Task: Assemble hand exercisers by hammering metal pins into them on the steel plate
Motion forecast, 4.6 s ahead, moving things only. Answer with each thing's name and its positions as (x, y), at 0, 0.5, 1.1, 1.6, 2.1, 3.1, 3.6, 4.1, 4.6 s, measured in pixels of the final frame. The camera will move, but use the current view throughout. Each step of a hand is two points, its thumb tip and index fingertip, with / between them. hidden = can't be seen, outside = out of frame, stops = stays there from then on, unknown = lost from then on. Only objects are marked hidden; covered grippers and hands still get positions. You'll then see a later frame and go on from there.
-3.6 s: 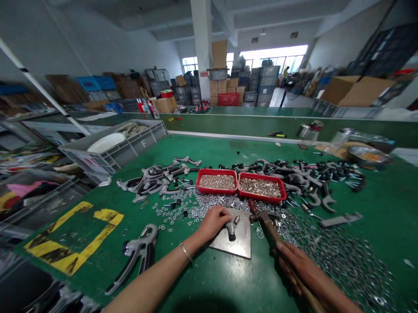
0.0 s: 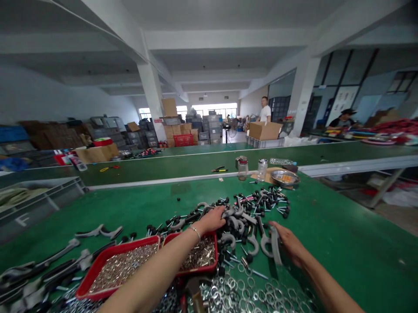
grey exerciser handle: (275, 244) (234, 226) (77, 258) outside outside hidden hidden hidden hidden
bunch of grey exerciser handles: (238, 222) (230, 213) (100, 222) (29, 308) (42, 299) stops
left hand: (224, 222)/(227, 210) (226, 214)/(229, 198) (77, 233)/(92, 204) outside outside unknown
right hand: (272, 221)/(265, 222) (232, 204)/(229, 204) (84, 216)/(86, 220) (19, 272)/(32, 275) outside unknown

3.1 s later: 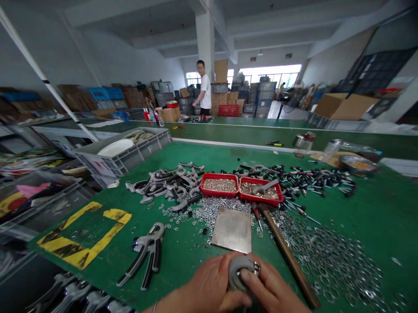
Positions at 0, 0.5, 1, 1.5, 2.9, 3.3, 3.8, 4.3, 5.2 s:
hammer with wooden handle: (282, 245) (282, 245) (282, 245) (282, 245) (278, 230) (271, 227) (249, 228) (300, 237) (298, 244)
red-handled awl: (257, 216) (257, 216) (257, 216) (257, 216) (257, 216) (257, 216) (257, 216) (257, 216) (245, 212)
grey and black hand exerciser: (240, 271) (236, 231) (231, 230) (231, 230) (234, 232) (236, 228) (232, 227) stops
left hand: (249, 296)/(247, 261) (242, 241)/(236, 226) (247, 187)/(247, 191) (250, 190)/(251, 192) (233, 220)/(232, 223) (239, 238)/(236, 224) (233, 238)/(226, 212) (227, 224)/(224, 211) (229, 237)/(228, 221)
right hand: (242, 274)/(235, 269) (246, 217)/(244, 213) (244, 186)/(245, 182) (257, 175)/(256, 178) (266, 223)/(271, 222) (268, 227)/(267, 220) (256, 232)/(246, 219) (291, 233)/(289, 229) (240, 208)/(243, 212)

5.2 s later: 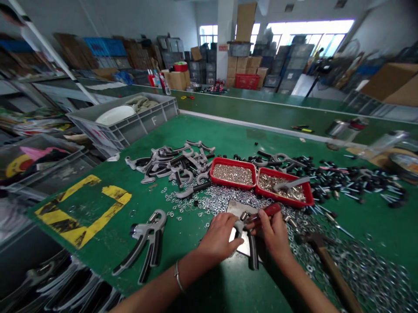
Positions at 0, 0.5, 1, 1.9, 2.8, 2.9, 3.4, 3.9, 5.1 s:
red-handled awl: (265, 214) (257, 211) (273, 207) hidden hidden hidden (278, 211) stops
left hand: (241, 241)/(241, 221) (242, 240)/(241, 221) (242, 242)/(239, 221) (223, 171)/(223, 171) (230, 197)/(232, 196) (236, 215)/(237, 214) (245, 224)/(241, 225) (243, 226)/(240, 226) (241, 208)/(242, 212)
right hand: (259, 211)/(261, 214) (250, 212)/(255, 214) (268, 207)/(267, 212) (245, 175)/(248, 174) (241, 177)/(244, 173) (241, 175)/(244, 172) (263, 212)/(262, 215) (254, 226)/(254, 231) (248, 227)/(247, 229)

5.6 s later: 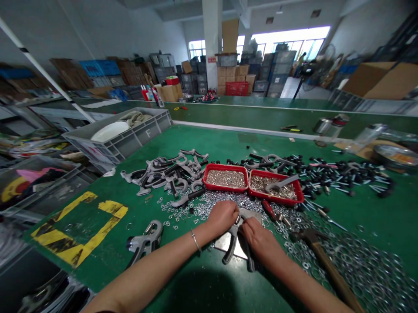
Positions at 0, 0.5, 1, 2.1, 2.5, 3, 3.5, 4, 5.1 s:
hammer with wooden handle: (327, 263) (327, 263) (327, 263) (324, 261) (302, 240) (261, 224) (273, 233) (260, 215) hidden
red-handled awl: (270, 211) (270, 211) (270, 211) (270, 211) (270, 211) (270, 211) (270, 211) (270, 211) (274, 203)
grey and black hand exerciser: (238, 233) (238, 234) (237, 235) (242, 237) (243, 233) (241, 236) (240, 237) (240, 236) (243, 241)
left hand: (235, 211)/(236, 214) (238, 212)/(238, 214) (237, 213)/(238, 213) (239, 227)/(238, 229) (241, 229)/(239, 230) (238, 232)/(237, 232) (219, 221)/(221, 222) (232, 240)/(235, 239) (234, 248)/(238, 249)
right hand: (243, 230)/(242, 232) (243, 230)/(242, 233) (242, 229)/(240, 233) (327, 278)/(332, 281) (305, 254)/(300, 244) (265, 233)/(258, 223) (276, 247)/(267, 229) (262, 231)/(255, 217) (270, 213)/(275, 213)

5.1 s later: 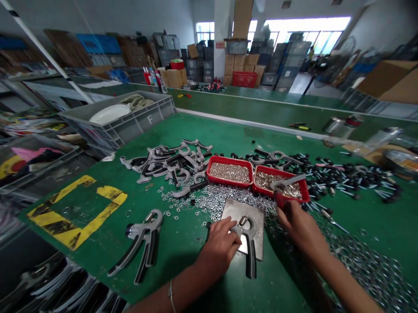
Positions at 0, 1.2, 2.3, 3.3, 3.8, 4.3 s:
red-handled awl: (280, 202) (284, 213) hidden (303, 219) stops
left hand: (236, 243)/(240, 245) (238, 242)/(239, 243) (241, 235)/(246, 231) (241, 244)/(238, 227) (240, 244)/(236, 225) (237, 265)/(233, 253)
right hand: (276, 211)/(280, 212) (268, 219)/(267, 219) (236, 174)/(238, 169) (248, 234)/(246, 234) (270, 232)/(264, 224) unknown

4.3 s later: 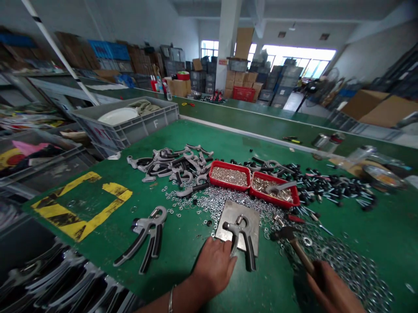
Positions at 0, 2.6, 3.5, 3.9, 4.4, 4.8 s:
grey and black exerciser handle: hidden (158, 187) (212, 267) (218, 265) (218, 273) (223, 252)
small metal spring: hidden hidden (243, 265) (240, 269) (240, 271) (258, 258)
left hand: (235, 257)/(231, 247) (174, 184)/(167, 164) (230, 262)/(226, 254) (237, 263)/(231, 256) (238, 278)/(232, 269) (230, 261)/(232, 241)

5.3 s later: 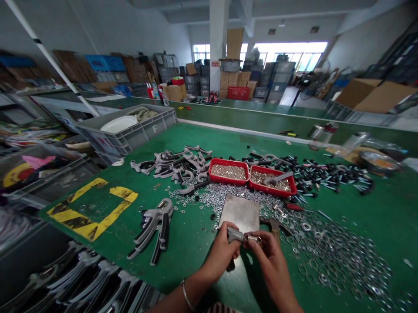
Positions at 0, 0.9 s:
small metal spring: (253, 239) (230, 216)
left hand: (242, 243)/(237, 233) (236, 220)/(237, 226)
right hand: (251, 240)/(251, 236) (294, 234)/(292, 237)

